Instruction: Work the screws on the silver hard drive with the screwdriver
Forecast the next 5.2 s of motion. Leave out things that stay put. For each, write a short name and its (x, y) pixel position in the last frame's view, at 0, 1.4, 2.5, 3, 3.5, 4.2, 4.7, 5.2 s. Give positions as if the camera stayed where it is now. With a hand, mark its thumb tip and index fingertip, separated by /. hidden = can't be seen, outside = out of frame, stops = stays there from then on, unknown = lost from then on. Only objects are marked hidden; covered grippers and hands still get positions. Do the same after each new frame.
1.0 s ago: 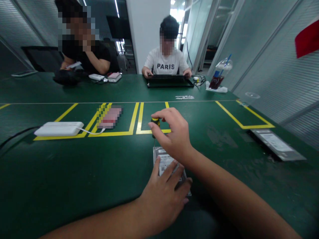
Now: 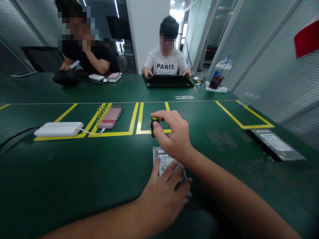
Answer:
black and yellow screwdriver: (154, 127) (154, 127) (155, 127) (155, 127) (154, 125) (162, 116) (150, 141) (188, 146)
right hand: (155, 123)/(151, 118) (157, 122)/(150, 118) (153, 122)/(151, 119) (153, 123)/(151, 118) (148, 131)/(149, 129) (152, 122)/(151, 119) (141, 149)/(137, 133) (193, 152)/(179, 141)

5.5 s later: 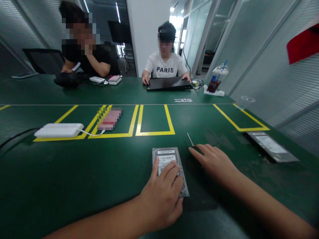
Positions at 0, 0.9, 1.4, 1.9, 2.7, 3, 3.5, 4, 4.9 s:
left hand: (183, 200)/(185, 180) (186, 193)/(187, 176) stops
right hand: (203, 157)/(190, 148) (200, 159)/(189, 148) (210, 162)/(198, 150) (239, 150)/(231, 145) (245, 145)/(240, 140) (250, 149)/(248, 148) (260, 157)/(253, 155) (263, 158)/(256, 157) (266, 158)/(264, 162)

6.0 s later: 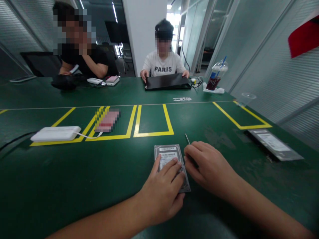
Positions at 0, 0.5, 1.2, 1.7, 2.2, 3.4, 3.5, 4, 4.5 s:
tiny metal screw: hidden (184, 162) (183, 163) (183, 164) (184, 164) (178, 178) stops
left hand: (184, 195)/(187, 177) (184, 194)/(187, 175) (186, 194)/(187, 174) (186, 195)/(187, 174) (185, 197)/(186, 177) (173, 179)/(178, 182) stops
right hand: (187, 158)/(189, 162) (187, 162)/(187, 164) (185, 163)/(185, 165) (185, 162)/(186, 167) (185, 162)/(187, 168) (179, 175)/(181, 183) stops

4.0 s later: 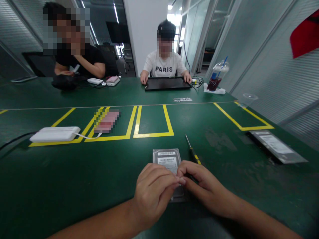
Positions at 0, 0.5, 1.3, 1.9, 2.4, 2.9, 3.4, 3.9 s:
black and yellow screwdriver: (193, 153) (193, 153) (193, 153) (193, 153) (194, 151) (195, 148) stops
left hand: (175, 182)/(180, 182) (173, 181)/(179, 184) (175, 180)/(178, 180) (176, 182)/(178, 184) (175, 167)/(176, 169) (177, 146)/(178, 149) stops
right hand: (179, 178)/(179, 184) (178, 178)/(181, 185) (178, 176)/(180, 181) (192, 159)/(193, 152) (195, 156)/(193, 151) (197, 153)/(196, 149) (198, 152)/(197, 148) (198, 151)/(197, 147)

